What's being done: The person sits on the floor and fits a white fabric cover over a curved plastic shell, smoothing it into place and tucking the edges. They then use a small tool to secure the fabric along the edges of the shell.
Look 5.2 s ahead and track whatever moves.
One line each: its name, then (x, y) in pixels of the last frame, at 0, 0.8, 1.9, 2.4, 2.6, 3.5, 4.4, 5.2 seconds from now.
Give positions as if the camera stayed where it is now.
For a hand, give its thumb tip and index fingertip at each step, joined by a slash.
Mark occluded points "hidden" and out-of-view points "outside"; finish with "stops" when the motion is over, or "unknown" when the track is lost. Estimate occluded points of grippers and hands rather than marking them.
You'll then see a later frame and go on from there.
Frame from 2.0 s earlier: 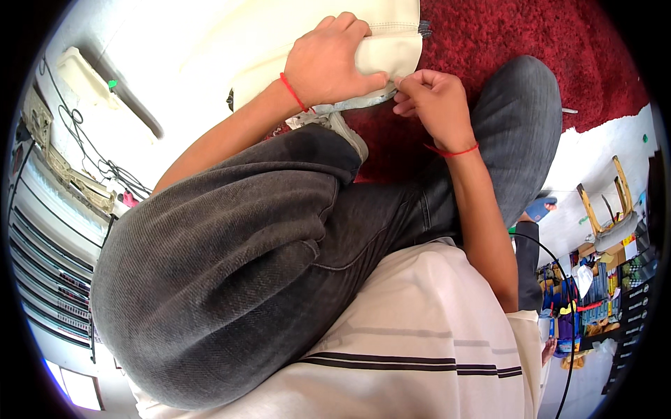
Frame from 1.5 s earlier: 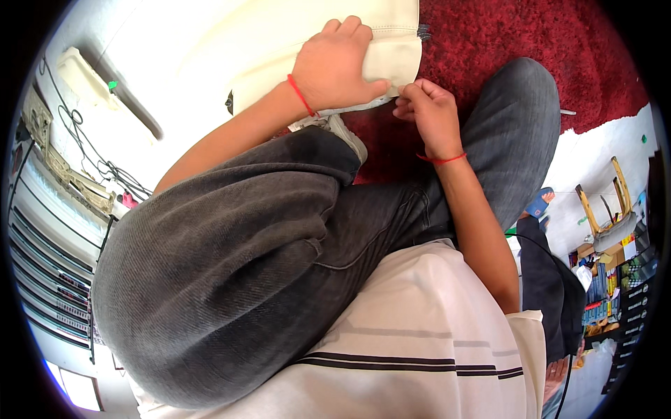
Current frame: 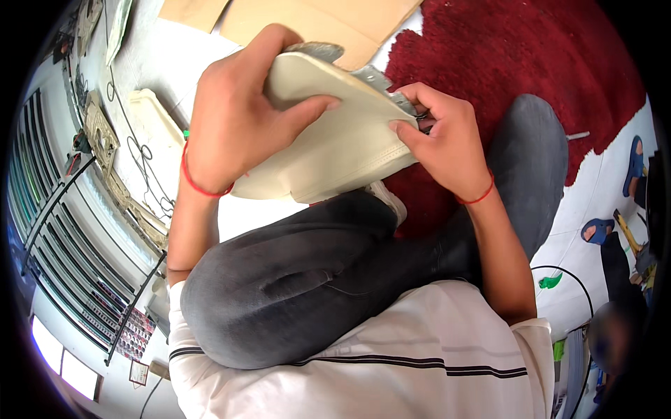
curved shell with cream fabric cover: (325, 141) (383, 200) (302, 165) (300, 161) (306, 160) (308, 156) (305, 146) (314, 134)
left hand: (315, 98)/(296, 52) (340, 245)/(355, 199) (356, 116)/(360, 113) (366, 127)/(359, 106) (367, 123)/(363, 110) (373, 140)/(362, 127) (385, 123)/(386, 102) (372, 103)/(368, 84)
right hand: (401, 122)/(396, 95) (407, 170)/(402, 146) (372, 120)/(376, 107) (368, 126)/(365, 108) (367, 128)/(364, 124) (363, 143)/(367, 135) (385, 123)/(398, 121) (375, 110)/(383, 108)

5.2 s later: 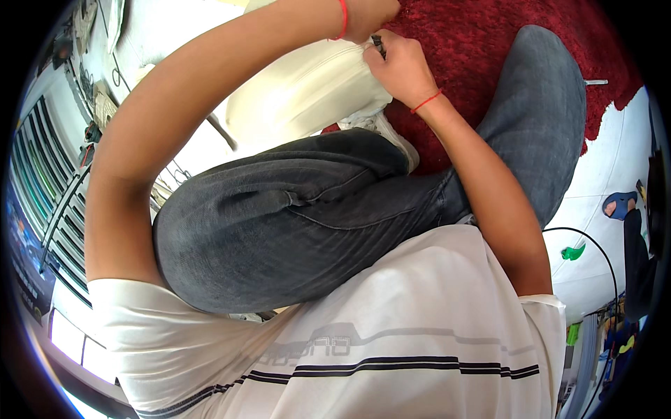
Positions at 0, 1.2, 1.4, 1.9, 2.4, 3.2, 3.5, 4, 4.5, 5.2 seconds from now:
curved shell with cream fabric cover: (306, 73) (320, 77) (317, 79) (306, 79) (292, 83) (284, 86) (288, 87) (291, 86) (288, 86) (295, 92)
left hand: (362, 35)/(357, 18) (336, 30)/outside (340, 29)/outside (308, 27)/(292, 9) (297, 29)/(288, 5) (305, 27)/(293, 7) (306, 17)/(298, 11) (303, 27)/(298, 4) (281, 31)/(295, 11) (281, 28)/(295, 9)
right hand: (369, 45)/(379, 45) (371, 46)/(375, 33) (372, 42)/(373, 22) (361, 40)/(360, 24) (334, 21)/(324, 1) (343, 22)/(339, 5) (329, 10)/outside (330, 4)/outside (319, 2)/outside (308, 4)/outside

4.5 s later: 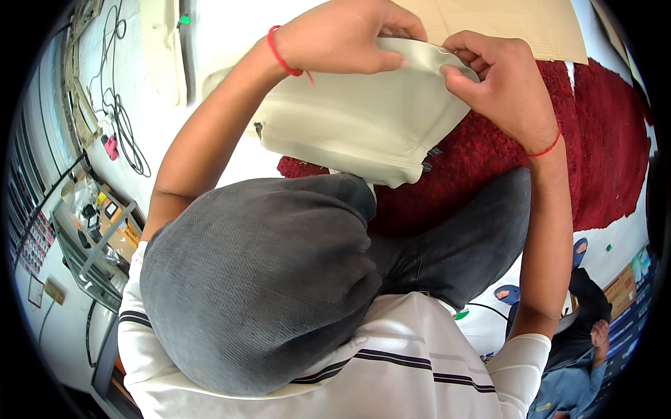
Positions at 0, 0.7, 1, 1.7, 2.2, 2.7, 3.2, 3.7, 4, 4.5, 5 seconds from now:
curved shell with cream fabric cover: (346, 107) (335, 109) (339, 108) (347, 109) (357, 102) (365, 100) stops
left hand: (398, 58)/(421, 50) (394, 50)/(416, 45) (398, 51)/(420, 44) (405, 55)/(428, 46) (429, 57)/(436, 48) (450, 64)/(442, 52) (458, 74)/(447, 58) stops
right hand: (449, 68)/(452, 49) (428, 51)/(439, 42) (433, 56)/(444, 48) (451, 64)/(460, 53) (463, 74)/(463, 66) (463, 79)/(465, 72) (462, 86)/(462, 75) (461, 87)/(462, 73) (461, 90)/(459, 71) (458, 91)/(456, 75) (456, 91)/(454, 79)

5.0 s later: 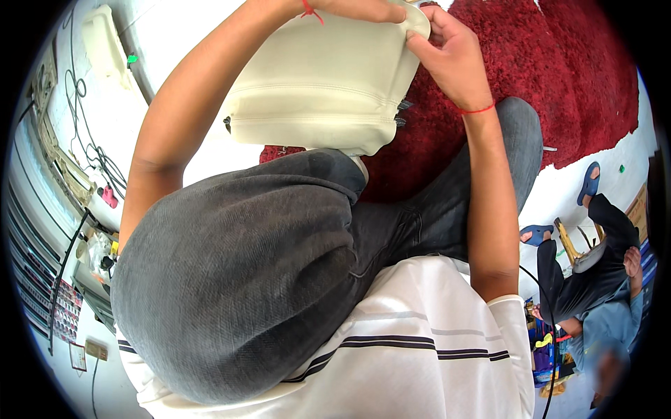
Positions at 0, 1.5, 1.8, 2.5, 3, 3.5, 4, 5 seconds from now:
curved shell with cream fabric cover: (317, 69) (322, 69) (314, 74) (304, 71) (299, 78) (300, 78) (293, 83) (286, 83)
left hand: (397, 11)/(384, 3) (382, 20)/(383, 3) (378, 20)/(380, 2) (352, 24)/(353, 3) (314, 33)/(309, 16) (316, 32)/(313, 16) (312, 25)/(326, 4) (278, 34)/(273, 12)
right hand: (408, 33)/(403, 23) (386, 4)/(417, 8) (401, 22)/(414, 33) (400, 20)/(398, 8) (380, 3)/outside outside (356, 9)/(359, 1) (344, 10)/outside

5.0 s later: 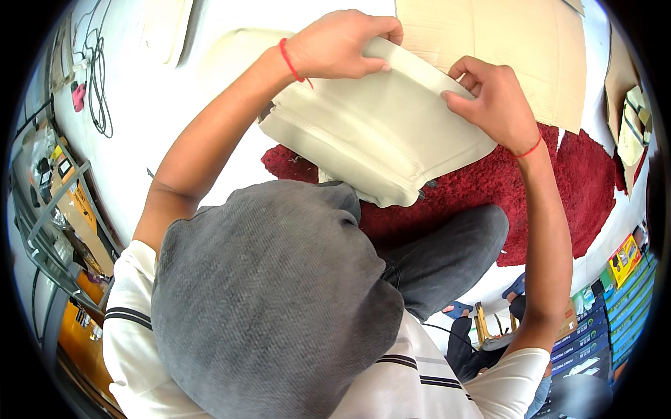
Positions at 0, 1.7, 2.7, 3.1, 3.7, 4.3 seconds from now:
curved shell with cream fabric cover: (356, 110) (384, 120) (387, 117) (369, 95) stops
left hand: (380, 64)/(393, 43) (415, 73)/(406, 40) (439, 80)/(414, 49) outside outside outside
right hand: (449, 92)/(455, 81) (440, 76)/(450, 83) (483, 156)/(478, 150) (467, 120)/(464, 114) (385, 7)/(402, 18) (432, 81)/(441, 89)

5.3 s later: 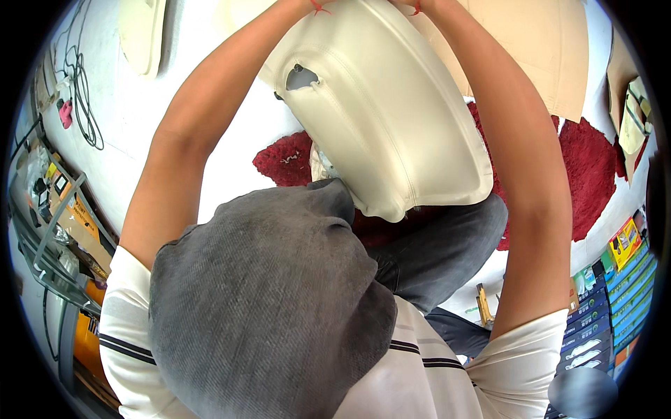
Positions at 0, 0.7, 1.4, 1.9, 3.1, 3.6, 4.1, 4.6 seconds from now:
curved shell with cream fabric cover: (362, 89) (368, 108) (340, 112) (341, 100) (352, 97) (346, 87) (329, 92) (342, 89)
left hand: outside outside (417, 83)/(391, 74) (360, 37)/(333, 35) (464, 66)/(436, 54) (448, 60)/(419, 51) (406, 91)/(399, 85) (387, 150)/(389, 128)
right hand: outside (473, 155)/(469, 149) (442, 87)/(447, 98) (476, 104)/(466, 92) (452, 68)/(447, 58) (417, 103)/(413, 100) (406, 122)/(402, 125) (413, 128)/(398, 121)

